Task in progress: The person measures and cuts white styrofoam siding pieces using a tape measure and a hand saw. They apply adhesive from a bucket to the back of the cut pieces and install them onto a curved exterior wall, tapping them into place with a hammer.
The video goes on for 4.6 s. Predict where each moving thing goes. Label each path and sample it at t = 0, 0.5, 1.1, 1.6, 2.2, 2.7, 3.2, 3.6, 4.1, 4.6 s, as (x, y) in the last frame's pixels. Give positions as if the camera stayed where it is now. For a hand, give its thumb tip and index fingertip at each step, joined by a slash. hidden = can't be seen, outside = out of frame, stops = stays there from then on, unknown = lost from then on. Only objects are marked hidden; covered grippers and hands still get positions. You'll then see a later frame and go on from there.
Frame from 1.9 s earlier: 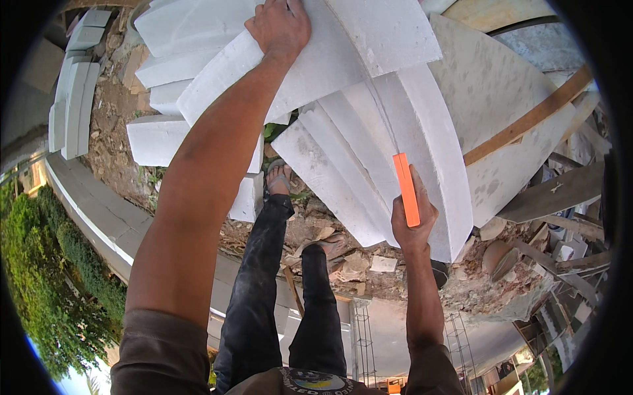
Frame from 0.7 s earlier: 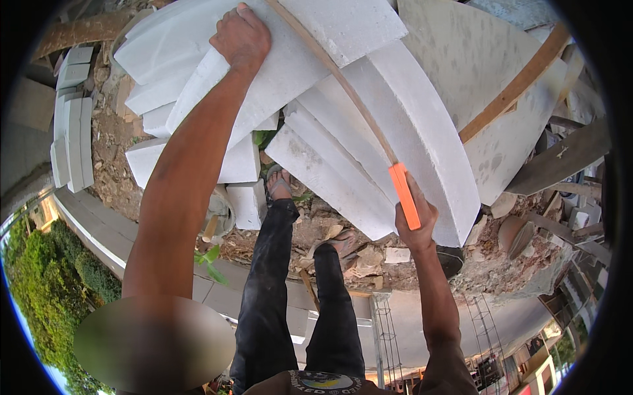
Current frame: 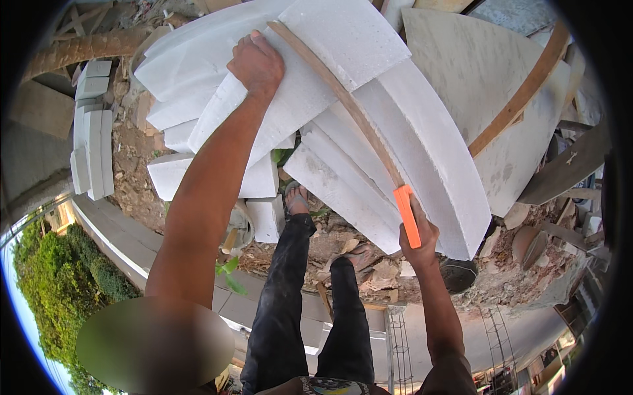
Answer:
hand saw with orange handle: (362, 122) (361, 113) (335, 90) (374, 145) (495, 237) (464, 240) stops
large white block: (280, 99) (286, 102) (279, 100) (275, 109) (268, 100) (288, 110) (287, 113) (334, 155) (346, 155) (341, 160)
small white block offcut: (348, 38) (348, 38) (348, 38) (348, 38) (348, 38) (348, 38) (363, 38) (453, 75) (439, 87) (439, 87)
left hand: (258, 34)/(261, 37) (266, 33)/(266, 38) (257, 38)/(259, 43) (253, 33)/(251, 42) (230, 62)/(209, 58) (210, 143)/(220, 144) (205, 147)/(225, 145) (217, 181)/(241, 177) (244, 175)/(265, 174) (246, 203)/(258, 192)
right hand: (401, 207)/(409, 181) (401, 202)/(408, 173) (379, 179)/(388, 149) (403, 234)/(415, 208) (461, 273)/(486, 261) (444, 208)/(466, 192) (362, 5)/(397, 26) (455, 27)/(474, 64) (469, 97)/(477, 94) (394, 155)/(397, 150)

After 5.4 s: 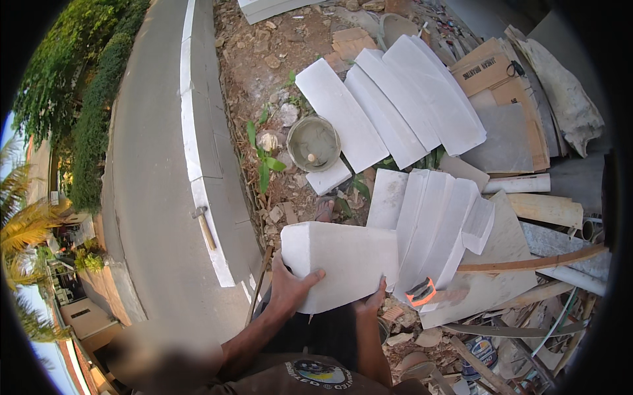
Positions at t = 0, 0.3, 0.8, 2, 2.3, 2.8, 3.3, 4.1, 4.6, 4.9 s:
large white block: (341, 262) (315, 261) (292, 222) (279, 182) (277, 177) (276, 177) (277, 173) (288, 174) stops
trowel with wooden handle: (312, 157) (312, 157) (312, 157) (312, 157) (317, 156) (326, 163) (326, 161) (283, 136) (285, 146) (299, 143)
left hand: (325, 272)/(293, 250) (301, 274)/(264, 259) (285, 225)/(252, 221) (281, 194)/(252, 195) (279, 188)/(249, 190) (279, 184)/(252, 188) (281, 184)/(252, 189) (284, 189)/(259, 179) stops
right hand: (386, 276)/(372, 264) (354, 260)/(338, 253) (312, 229)/(299, 227) (338, 154)/(344, 161) (333, 161)/(335, 164) (345, 172)/(346, 162) (345, 171)/(350, 169) (315, 126)/(304, 123) (316, 133)/(299, 131) (329, 136)/(315, 130)

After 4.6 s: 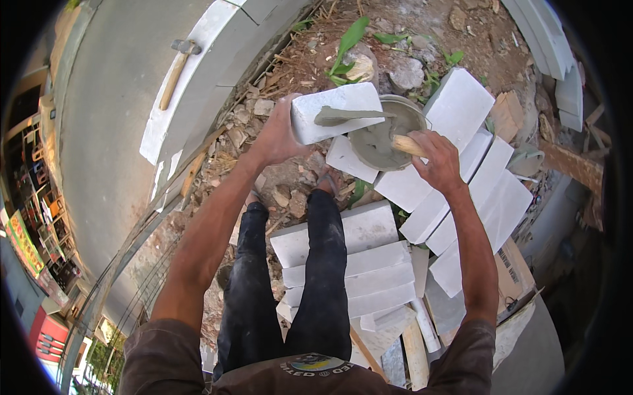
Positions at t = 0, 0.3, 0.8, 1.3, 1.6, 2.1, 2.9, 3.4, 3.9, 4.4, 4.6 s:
large white block: (336, 113) (335, 112) (332, 113) (336, 114) (329, 120) (325, 128) (317, 127) (320, 127) (271, 139) (113, 188) (105, 203)
trowel with wooden handle: (384, 128) (392, 133) (376, 141) (384, 170) (382, 161) (367, 163) (368, 170) (368, 170) (368, 170) hidden hidden
left hand: (312, 145)/(299, 94) (313, 146)/(300, 94) (310, 145)/(299, 95) (314, 146)/(298, 93) (308, 153)/(287, 105) (313, 153)/(288, 113) (221, 243)/(214, 236) (217, 264)/(217, 262) (232, 272)/(234, 269) (244, 277)/(249, 274) (255, 286)/(261, 283)
right hand: (416, 156)/(413, 134) (415, 164)/(417, 145) (374, 169)/(385, 155) (370, 199)/(386, 185) (379, 187)/(388, 170) (373, 171)/(377, 153) (345, 142)/(311, 104) (344, 147)/(314, 107) (310, 145)/(269, 106) (110, 189)/(84, 166) (106, 191)/(84, 177)

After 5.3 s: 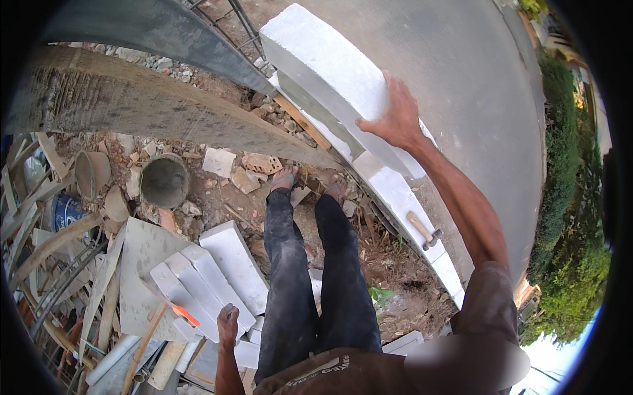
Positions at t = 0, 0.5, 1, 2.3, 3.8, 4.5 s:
large white block: (334, 84) (322, 89) (312, 93) (328, 119) (339, 120) (327, 113)
hammer with wooden handle: (423, 229) (423, 229) hidden (422, 229) (423, 165) (381, 117)
left hand: (236, 309)/(231, 305) (236, 300)/(231, 295) (229, 305)/(224, 301) (297, 123)/(318, 95) (312, 114)/(336, 88) (329, 129)/(355, 110)
right hand: (363, 123)/(387, 76) (346, 128)/(369, 83) (330, 137)/(353, 94) (412, 222)/(413, 223) (392, 179)/(398, 176) (383, 147)/(388, 146)

